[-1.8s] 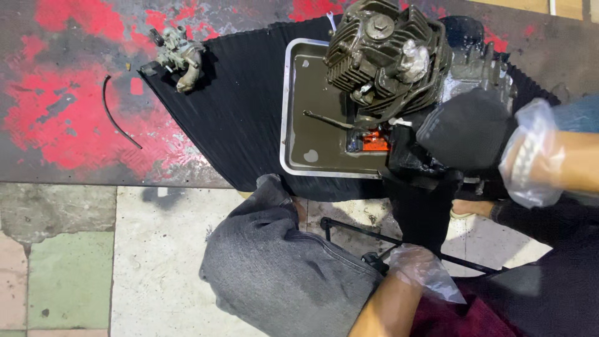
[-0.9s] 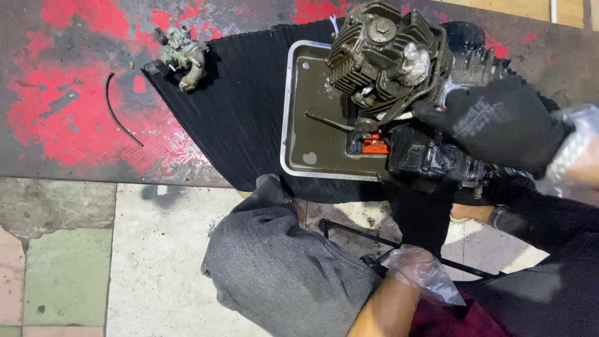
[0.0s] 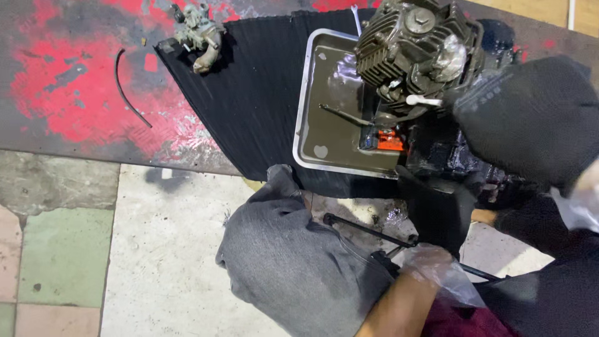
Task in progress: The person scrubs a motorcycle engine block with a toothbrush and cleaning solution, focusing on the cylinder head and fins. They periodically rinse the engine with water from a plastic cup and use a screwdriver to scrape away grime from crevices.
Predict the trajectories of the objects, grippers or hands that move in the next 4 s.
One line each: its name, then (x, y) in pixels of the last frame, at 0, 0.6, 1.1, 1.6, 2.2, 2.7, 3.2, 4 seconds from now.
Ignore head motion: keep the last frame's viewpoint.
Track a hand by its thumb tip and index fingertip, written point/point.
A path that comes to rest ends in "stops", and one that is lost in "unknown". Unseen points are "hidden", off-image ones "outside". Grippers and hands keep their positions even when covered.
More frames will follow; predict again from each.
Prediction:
white and pink toothbrush: (438, 102) (428, 112) (373, 130) (370, 121) (368, 133) (368, 123) (368, 131) (366, 91)
motorcycle engine block: (445, 94) (461, 95) (474, 109) (463, 105) (467, 113) (463, 112) (466, 112) (469, 108)
left hand: (460, 170)/(428, 156) (441, 166)/(420, 153) (377, 157)/(370, 165) (364, 147)/(352, 159) (365, 152)/(353, 160) (363, 148)/(352, 159) (365, 153)/(353, 170) (364, 89)/(317, 85)
right hand: (465, 116)/(445, 91) (452, 163)/(445, 121) (424, 190)/(436, 145) (428, 167)/(441, 136) (434, 167)/(447, 137) (430, 169)/(439, 140) stops

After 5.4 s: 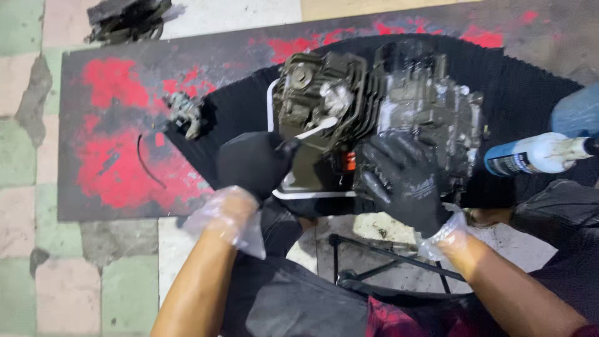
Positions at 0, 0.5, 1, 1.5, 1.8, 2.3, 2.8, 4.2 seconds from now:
white and pink toothbrush: (307, 134) (276, 119) (275, 121) (283, 100) (287, 97) (282, 95) (278, 113) (308, 125)
left hand: (297, 143)/(279, 155) (267, 129)/(250, 147) (264, 131)/(247, 150) (274, 98)/(255, 85) (275, 96)/(263, 81) (269, 94)/(255, 86) (267, 115)/(252, 110) (298, 130)/(275, 140)

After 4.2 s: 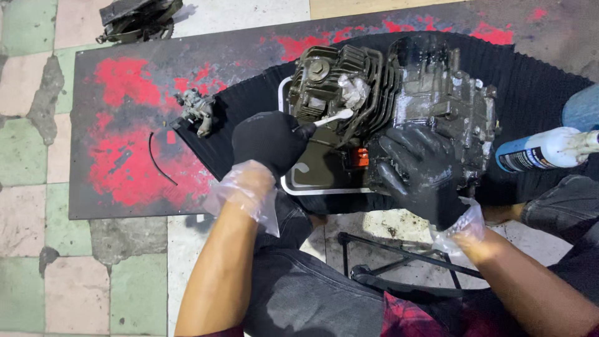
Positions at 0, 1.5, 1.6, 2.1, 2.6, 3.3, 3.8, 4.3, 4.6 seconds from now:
white and pink toothbrush: (324, 122) (341, 135) (342, 139) (329, 135) (328, 136) (326, 170) (353, 138) (351, 148) (356, 149)
motorcycle engine block: (395, 103) (396, 109) (396, 104) (398, 107) (396, 111) (407, 109) (425, 101) stops
left hand: (314, 127)/(290, 137) (339, 148)/(336, 170) (341, 154)/(334, 175) (323, 150)/(315, 166) (323, 149)/(316, 165) (326, 192)/(321, 205) (354, 158)/(346, 155) (356, 175)/(348, 177) (360, 172)/(352, 171)
right hand: (385, 170)/(385, 144) (384, 170)/(383, 147) (387, 169)/(386, 144) (386, 173)/(386, 150) (387, 170)/(388, 144) (395, 191)/(386, 147) (408, 200)/(388, 156) stops

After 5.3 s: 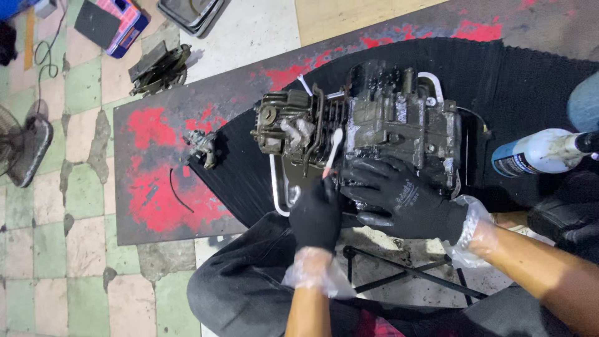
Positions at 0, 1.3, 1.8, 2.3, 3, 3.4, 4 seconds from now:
white and pink toothbrush: (330, 157) (350, 123) (347, 140) (345, 167) (344, 184) (354, 162) (352, 152)
left hand: (328, 176)/(326, 183) (351, 147)/(350, 166) (347, 160)/(342, 177) (345, 185)/(337, 201) (342, 210)/(338, 217) (353, 184)/(347, 198) (350, 173)/(347, 187)
right hand: (362, 221)/(344, 188) (392, 149)/(403, 102) stops

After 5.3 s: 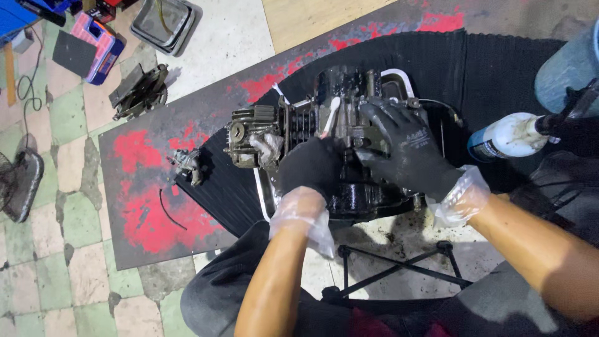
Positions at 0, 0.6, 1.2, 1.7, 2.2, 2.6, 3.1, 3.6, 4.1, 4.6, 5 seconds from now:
white and pink toothbrush: (329, 120) (339, 143) (365, 144) (368, 138) (368, 128) (377, 110) (374, 156) (370, 166) (416, 123) (416, 68) (446, 88)
left hand: (334, 144)/(327, 163) (350, 153)/(338, 165) (373, 158)/(367, 174) (378, 151)/(377, 169) (342, 129)/(330, 111) (336, 127)/(325, 109) (336, 130)/(324, 108) (332, 136)/(322, 117) (304, 161)/(296, 146) (321, 209)/(318, 199) (289, 184)/(313, 165)
right hand: (359, 158)/(362, 109) (357, 158)/(363, 109) (381, 199)/(376, 146) (390, 212)/(380, 152) (383, 168)/(376, 140) (381, 152)/(382, 120) (374, 190)/(375, 152) (373, 213)/(376, 180) (430, 165)/(436, 140) (413, 91)/(412, 106) (433, 105)/(428, 126)

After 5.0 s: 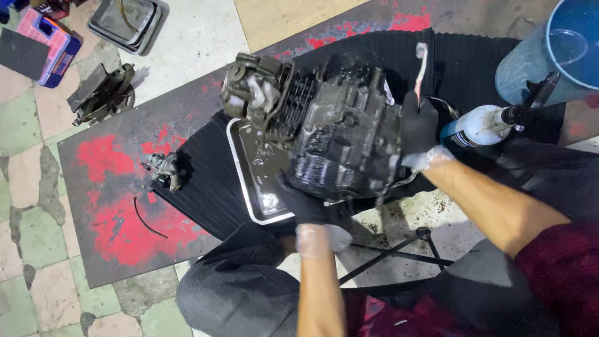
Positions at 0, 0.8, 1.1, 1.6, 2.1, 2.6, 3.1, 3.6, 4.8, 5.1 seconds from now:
white and pink toothbrush: (419, 77) (389, 101) (384, 105) (420, 119) (407, 107) (421, 126) stops
motorcycle engine block: (326, 126) (304, 119) (306, 127) (308, 122) (310, 127) (316, 126) (315, 118) (310, 110) (332, 105) (342, 108)
rectangular metal tray: (276, 170) (276, 170) (276, 170) (322, 140) (327, 140) stops
left hand: (278, 172)/(299, 153) (240, 136)/(252, 132) (241, 139)/(254, 133) (234, 153)/(241, 144) (268, 170)/(245, 161) (257, 157)/(247, 143) (255, 147)/(250, 133) (247, 139)/(245, 124) (338, 128)/(317, 106) (346, 133)/(334, 110)
right hand: (409, 92)/(405, 112) (380, 130)/(377, 131) (381, 134)/(380, 122) (410, 138)/(402, 148) (395, 125)/(390, 119) (379, 139)/(365, 142) (370, 138)/(361, 137) (373, 131)/(363, 125) outside (574, 63)/(571, 43)

